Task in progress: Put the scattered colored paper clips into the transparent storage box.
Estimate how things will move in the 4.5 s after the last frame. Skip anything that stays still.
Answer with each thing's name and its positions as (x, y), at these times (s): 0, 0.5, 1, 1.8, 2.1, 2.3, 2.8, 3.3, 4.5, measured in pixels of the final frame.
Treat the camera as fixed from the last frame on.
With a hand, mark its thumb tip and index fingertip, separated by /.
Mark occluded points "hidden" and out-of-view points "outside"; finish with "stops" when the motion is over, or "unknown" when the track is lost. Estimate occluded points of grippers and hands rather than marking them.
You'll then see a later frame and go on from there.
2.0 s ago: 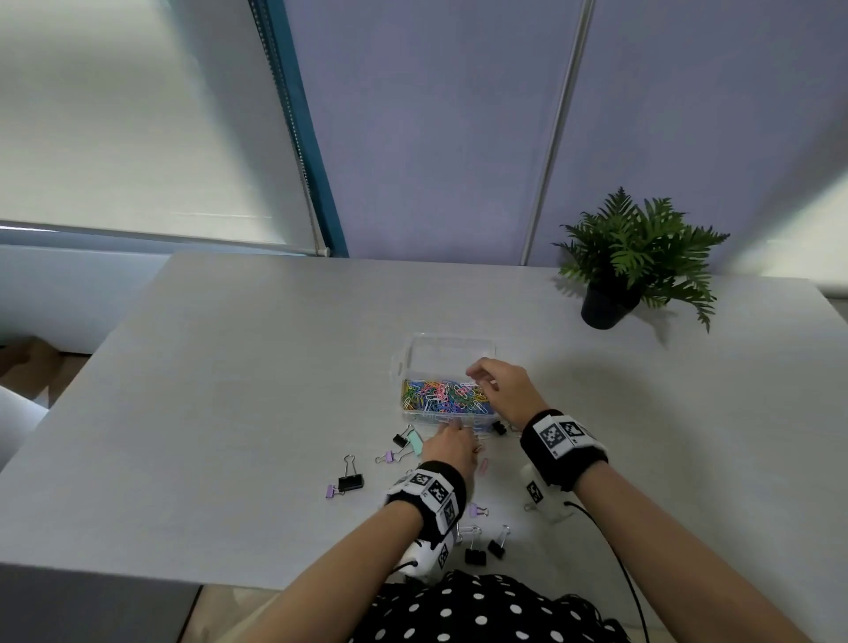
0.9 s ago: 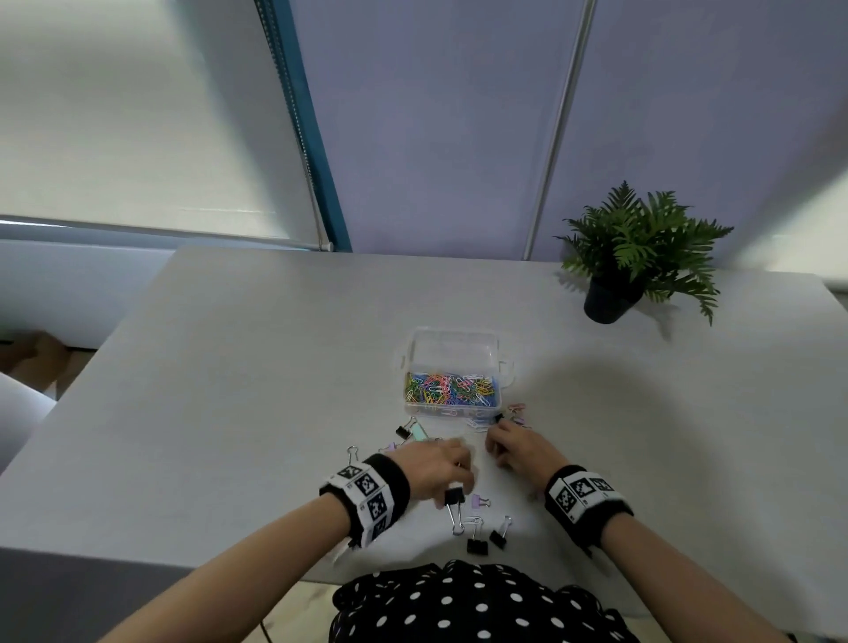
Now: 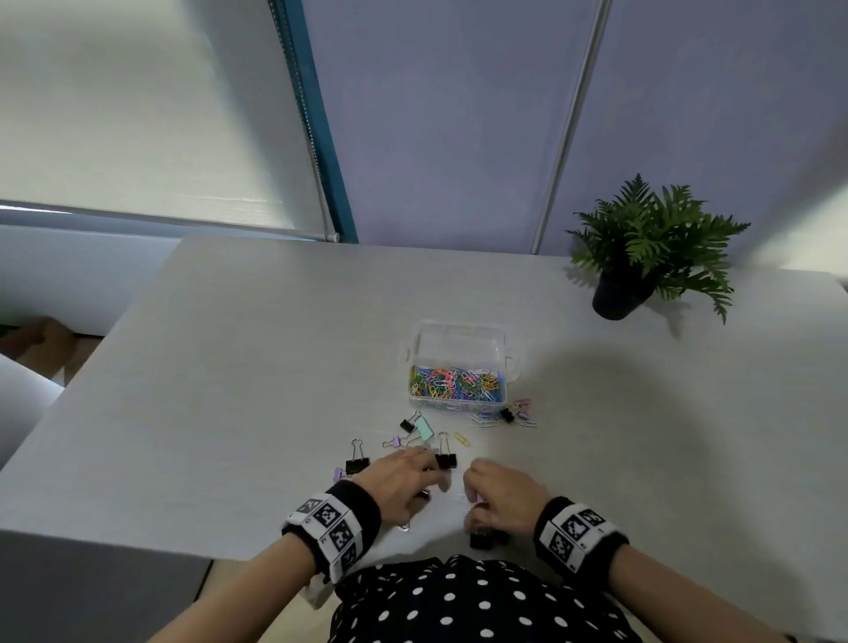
left hand: (426, 491)/(445, 480) (449, 486)/(464, 476) (458, 479)/(482, 459) (444, 395)/(449, 393) (459, 391)/(476, 382) (480, 447)/(498, 427) (463, 472)/(486, 455) (463, 443)/(477, 430) (440, 382)/(452, 383)
right hand: (467, 516)/(475, 497) (506, 456)/(497, 452) (468, 440)/(463, 434) (476, 392)/(478, 386) (517, 365)/(498, 361) (525, 411)/(515, 375) (512, 459)/(500, 452) (499, 444)/(488, 426) (498, 461)/(491, 457)

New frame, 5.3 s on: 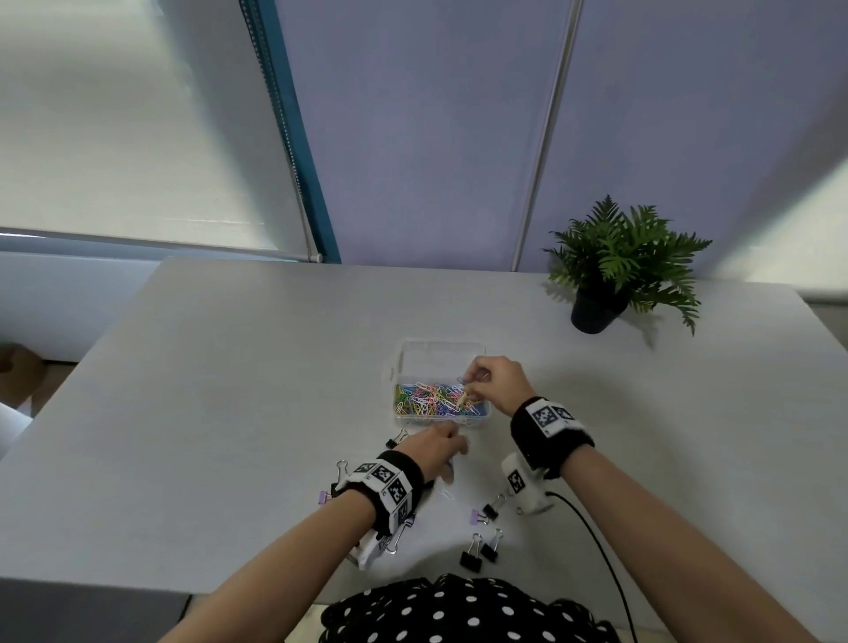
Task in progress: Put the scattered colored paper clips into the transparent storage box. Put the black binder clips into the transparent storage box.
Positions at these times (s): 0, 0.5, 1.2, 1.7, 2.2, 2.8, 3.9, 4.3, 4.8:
large black binder clip: (339, 489) (339, 489) hidden hidden (343, 489) (384, 391) (434, 371) stops
large black binder clip: (420, 473) (420, 473) (420, 473) (420, 473) (430, 485) (471, 357) (429, 348) stops
large black binder clip: hidden hidden hidden (402, 514) (402, 514) (402, 514) (472, 361) (457, 367) (457, 367)
left hand: (447, 470)/(461, 448) (455, 457)/(456, 457) (429, 425)/(442, 435) (393, 394)/(413, 381) (348, 512)/(352, 465) (393, 393)/(392, 387) (348, 532)/(332, 457) (367, 533)/(354, 482) (376, 511)/(377, 499)
right hand: (470, 392)/(467, 387) (525, 465)/(513, 461) (493, 428)/(487, 422) (454, 415)/(440, 411) (439, 490)/(430, 479) (475, 350)/(469, 346) (466, 369)/(457, 366) (462, 351)/(454, 347) (530, 525)/(504, 499)

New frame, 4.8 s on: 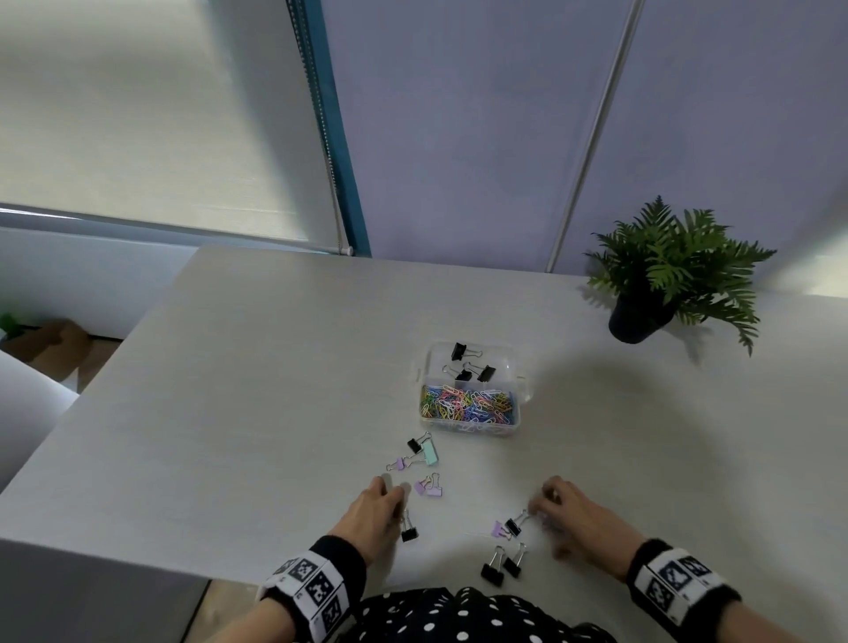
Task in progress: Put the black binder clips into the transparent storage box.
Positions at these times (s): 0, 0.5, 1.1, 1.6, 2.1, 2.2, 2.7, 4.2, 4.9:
small black binder clip: (409, 534) (409, 534) (409, 534) (410, 530) (408, 503) hidden hidden hidden hidden
purple binder clip: (498, 529) (498, 529) (498, 529) (498, 529) (498, 529) (497, 532) (490, 546) stops
left hand: (397, 513)/(399, 501) (424, 391)/(429, 382) (395, 414)/(400, 399) (407, 525)/(426, 506) (416, 542)/(408, 512) (416, 515)/(418, 502) (448, 494)/(443, 460) (450, 355)/(452, 362) (423, 381)/(413, 352)
right hand: (555, 542)/(530, 512) (545, 521)/(524, 513) (518, 439)/(515, 425) (495, 363)/(487, 359) (523, 572)/(505, 534) (523, 591)/(500, 550) (500, 564)/(499, 557) (493, 371)/(502, 367) (476, 396)/(465, 402)

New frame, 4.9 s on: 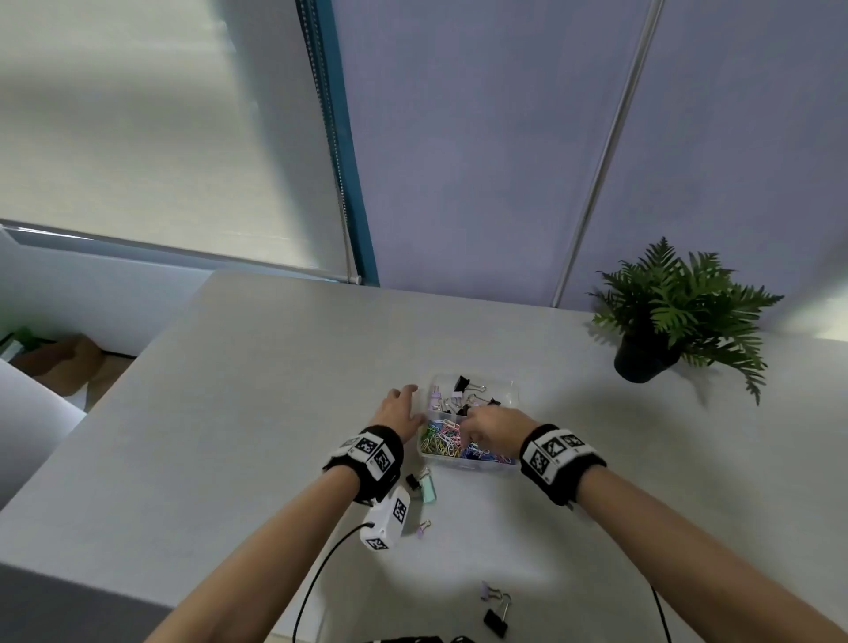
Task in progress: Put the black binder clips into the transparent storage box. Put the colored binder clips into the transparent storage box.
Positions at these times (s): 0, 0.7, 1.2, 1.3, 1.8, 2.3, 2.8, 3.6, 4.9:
black binder clip: (496, 622) (496, 622) (496, 622) (496, 618) (498, 598) (503, 570) (540, 507) hidden hidden
left hand: (425, 414)/(416, 385) (400, 462)/(403, 441) (425, 525)/(429, 467) (432, 520)/(429, 472) (432, 496)/(426, 461) (417, 491)/(415, 460) (401, 484)/(408, 479) (437, 377)/(444, 362) (453, 392)/(453, 377)
right hand: (477, 433)/(466, 439) (484, 406)/(484, 403) (478, 573)/(456, 558) (489, 624)/(474, 615) (507, 611)/(494, 584) (509, 568)/(493, 558) (543, 503)/(533, 495) (467, 413)/(458, 414) (423, 526)/(425, 492)

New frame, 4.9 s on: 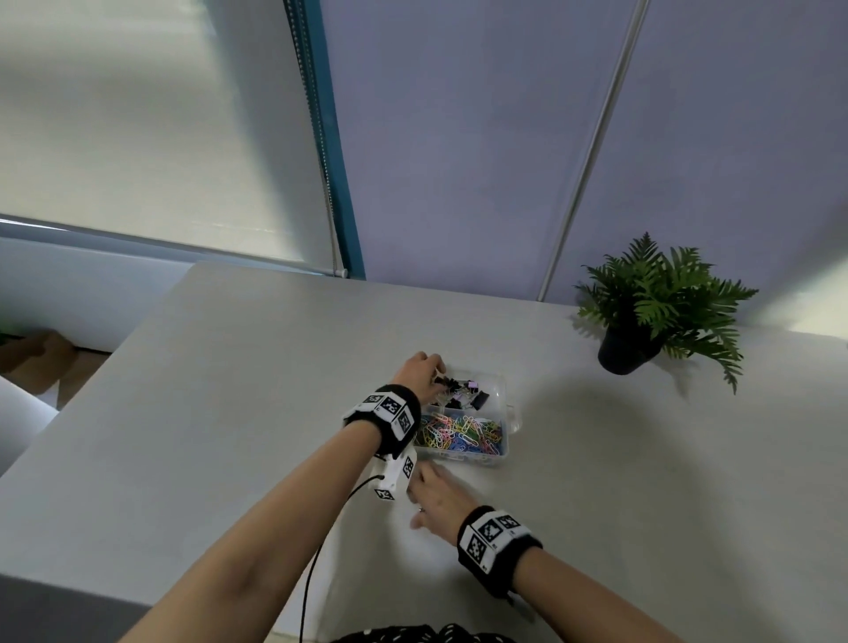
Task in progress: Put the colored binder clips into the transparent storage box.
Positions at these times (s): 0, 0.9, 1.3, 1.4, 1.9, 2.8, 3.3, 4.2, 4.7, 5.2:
transparent storage box: (462, 418) (449, 494) (450, 494) (449, 495) (451, 492) (445, 485) stops
left hand: (440, 385)/(441, 370) (407, 478)/(401, 452) (406, 481)/(400, 455) (406, 482)/(400, 455) (405, 482)/(399, 454) (395, 475)/(393, 451) (399, 477)/(396, 453) (391, 474)/(395, 451) (390, 475)/(397, 449) (398, 474)/(393, 456)
right hand: (411, 519)/(413, 485) (465, 441)/(450, 440) (466, 491)/(453, 470) (481, 501)/(461, 476) (512, 520)/(494, 531) (494, 508)/(467, 516) (497, 510)/(483, 525) (480, 510)/(458, 521) (473, 503)/(448, 510) (470, 498)/(424, 481)

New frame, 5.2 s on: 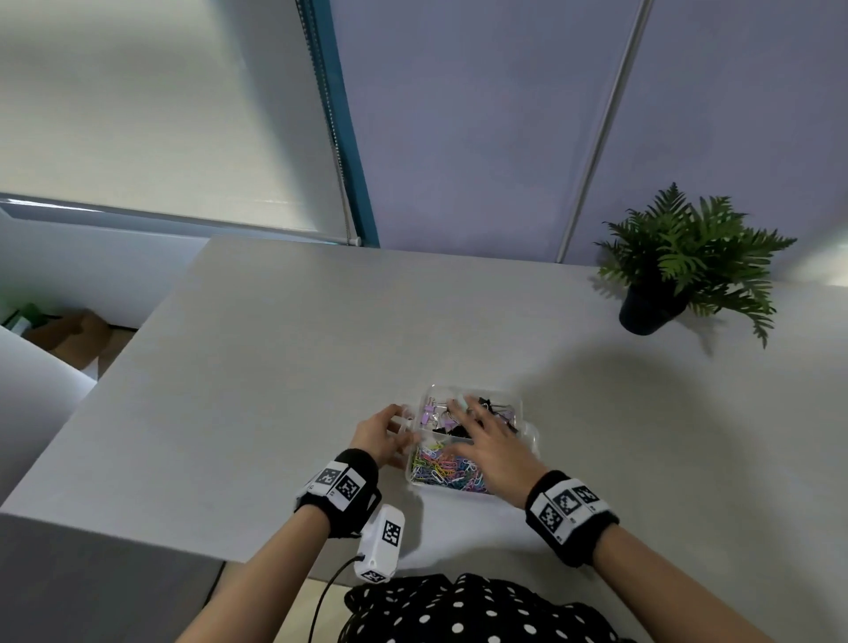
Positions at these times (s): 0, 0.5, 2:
transparent storage box: (466, 441) (473, 432) (487, 403)
left hand: (417, 434)/(411, 418) (410, 428)/(414, 411) (430, 393)/(435, 387)
right hand: (488, 455)/(442, 439) (522, 436)/(477, 405) (541, 399)/(548, 413)

